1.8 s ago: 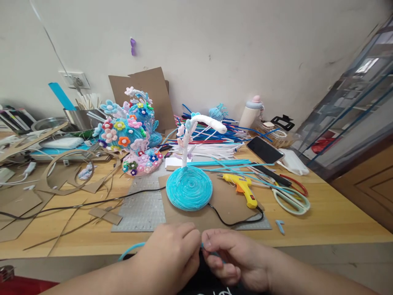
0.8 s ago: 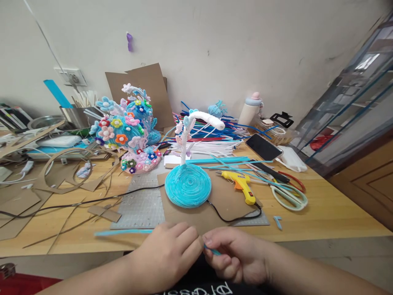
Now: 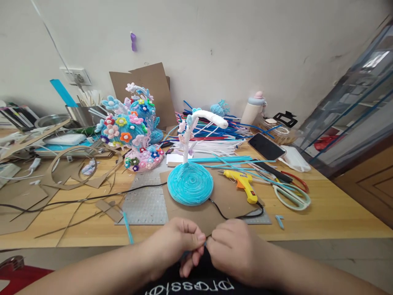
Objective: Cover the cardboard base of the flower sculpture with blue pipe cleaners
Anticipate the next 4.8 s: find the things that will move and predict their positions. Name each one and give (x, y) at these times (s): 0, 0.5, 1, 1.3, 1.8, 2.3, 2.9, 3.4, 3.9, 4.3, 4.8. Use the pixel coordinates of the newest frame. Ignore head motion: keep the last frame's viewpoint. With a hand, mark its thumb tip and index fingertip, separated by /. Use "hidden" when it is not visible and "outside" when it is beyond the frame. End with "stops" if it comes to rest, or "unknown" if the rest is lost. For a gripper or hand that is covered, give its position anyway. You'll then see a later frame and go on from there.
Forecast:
long blue pipe cleaner: (205, 239) (205, 238) (205, 246) (204, 244) (219, 242) (235, 257) (293, 247) (228, 194) (209, 193) (208, 206) (208, 201)
blue pipe cleaner: hidden hidden hidden hidden hidden hidden (214, 166) (207, 184) (202, 199) (200, 199) (198, 200)
left hand: (209, 234)/(199, 252) (206, 244)/(201, 244) (202, 247)/(201, 255) (205, 256)/(198, 262) (199, 243)/(188, 247) (211, 236)/(210, 246) (209, 205)/(210, 210) (212, 191)/(214, 186) (200, 202)/(198, 208) (200, 198)/(200, 195) (207, 203)/(207, 204)
right hand: (208, 250)/(217, 252) (212, 243)/(214, 246) (213, 249)/(212, 247) (209, 253)/(212, 252) unknown

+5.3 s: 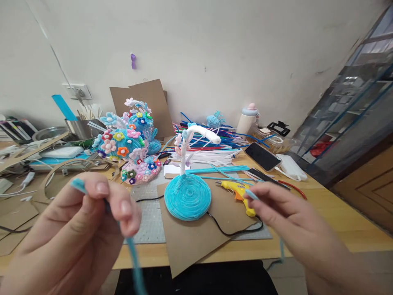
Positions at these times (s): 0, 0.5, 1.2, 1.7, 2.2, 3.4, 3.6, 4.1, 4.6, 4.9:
flower sculpture with round blue base and white stem: (187, 196) (187, 196) (187, 196) (187, 196) (186, 194) (187, 220) (192, 218) (211, 228) (183, 223) (183, 226)
long blue pipe cleaner: (254, 197) (208, 244) (301, 272) (244, 229) (211, 205) (234, 223) (237, 219) (238, 219) (240, 218) (233, 223)
blue pipe cleaner: (130, 244) (173, 208) (232, 165) (221, 169) hidden hidden hidden hidden hidden hidden
left hand: (100, 197)/(100, 201) (143, 171)/(139, 173) (146, 173)/(143, 174) (154, 181)/(154, 203) (182, 221)/(175, 179) (196, 231)/(189, 218) (196, 231)/(183, 201) (192, 226)/(187, 212) (176, 226)/(184, 219) (186, 235)/(189, 225)
right hand: (248, 198)/(242, 194) (200, 255)/(203, 258) (250, 179)/(250, 180) (227, 175)/(227, 170) (202, 218)/(206, 181) (214, 228)/(205, 203) (225, 219)/(214, 210) (241, 219)/(244, 215) (222, 220)/(221, 203) (218, 228)/(212, 215)

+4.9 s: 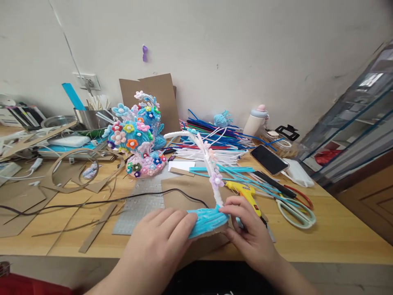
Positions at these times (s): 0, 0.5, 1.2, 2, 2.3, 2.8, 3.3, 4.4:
flower sculpture with round blue base and white stem: (203, 221) (195, 212) (195, 205) (198, 206) (197, 202) (199, 205) (199, 206) (195, 207)
yellow hot glue gun: (244, 193) (244, 193) (242, 192) (277, 209) (263, 233) (255, 233) (252, 231) (262, 228)
long blue pipe cleaner: (240, 223) (251, 232) (253, 199) (265, 257) (299, 261) (291, 264) (289, 264) (297, 259)
left hand: (195, 230)/(197, 221) (185, 221)/(188, 207) (183, 215)/(187, 202) (182, 213)/(192, 204) (186, 209)/(193, 200) (188, 215)/(196, 205) (188, 217)/(195, 205) (180, 218)/(189, 207)
right hand: (224, 227)/(219, 213) (238, 197)/(226, 194) (244, 196)/(244, 193) (271, 225)/(261, 215) (254, 251)/(246, 238) (248, 245)/(247, 245) (247, 241)/(240, 226) (253, 237)/(251, 233)

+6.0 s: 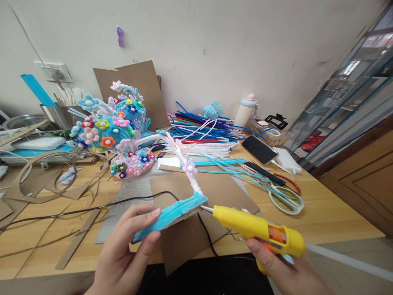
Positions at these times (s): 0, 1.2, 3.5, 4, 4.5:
flower sculpture with round blue base and white stem: (172, 216) (171, 215) hidden hidden (165, 211)
yellow hot glue gun: (258, 229) (254, 222) (241, 218) (241, 202) (231, 180)
long blue pipe cleaner: (287, 259) (282, 243) hidden hidden (277, 235)
right hand: (244, 239)/(238, 222) (246, 225)/(240, 230) (239, 221)/(231, 235) (233, 202)/(231, 211) (253, 185)/(245, 184)

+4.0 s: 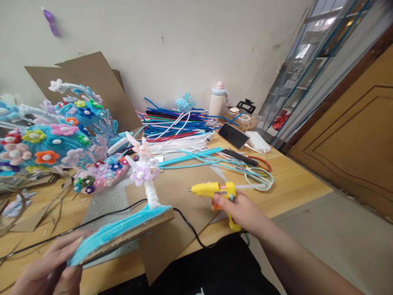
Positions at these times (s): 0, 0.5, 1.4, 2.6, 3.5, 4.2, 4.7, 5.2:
flower sculpture with round blue base and white stem: hidden (135, 223) (148, 217) (149, 219) (150, 219) (151, 226) (152, 228) (152, 229)
yellow hot glue gun: (216, 193) (209, 172) stops
long blue pipe cleaner: hidden (249, 217) (168, 237) (153, 227) (152, 228) (165, 234) (162, 233) (168, 230)
right hand: (209, 194)/(209, 203) (224, 174)/(219, 174) (185, 215)/(160, 220) (172, 216)/(164, 224) (170, 222)/(159, 228) (171, 228)/(182, 238) (173, 223)/(185, 239) (187, 217)/(194, 227)

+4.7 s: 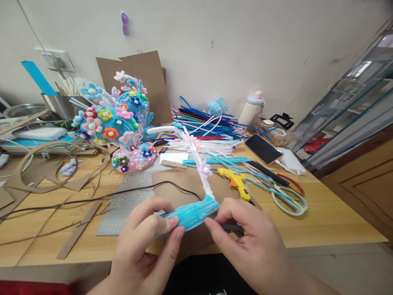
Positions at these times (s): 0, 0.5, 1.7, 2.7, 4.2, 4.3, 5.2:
flower sculpture with round blue base and white stem: (190, 215) (189, 216) (185, 218) (179, 214) (167, 223) (169, 223) (181, 217)
long blue pipe cleaner: (200, 222) (204, 221) (200, 222) (194, 218) (187, 229) (189, 229) (191, 223)
left hand: (170, 227)/(175, 232) (167, 229)/(173, 231) (163, 231)/(169, 234) (159, 229)/(160, 231) unknown
right hand: (210, 216)/(221, 234) (222, 215)/(229, 226) (220, 211)/(227, 219) (215, 205)/(221, 208) (211, 215)/(211, 218) (212, 215)/(211, 217) (212, 212)/(212, 214)

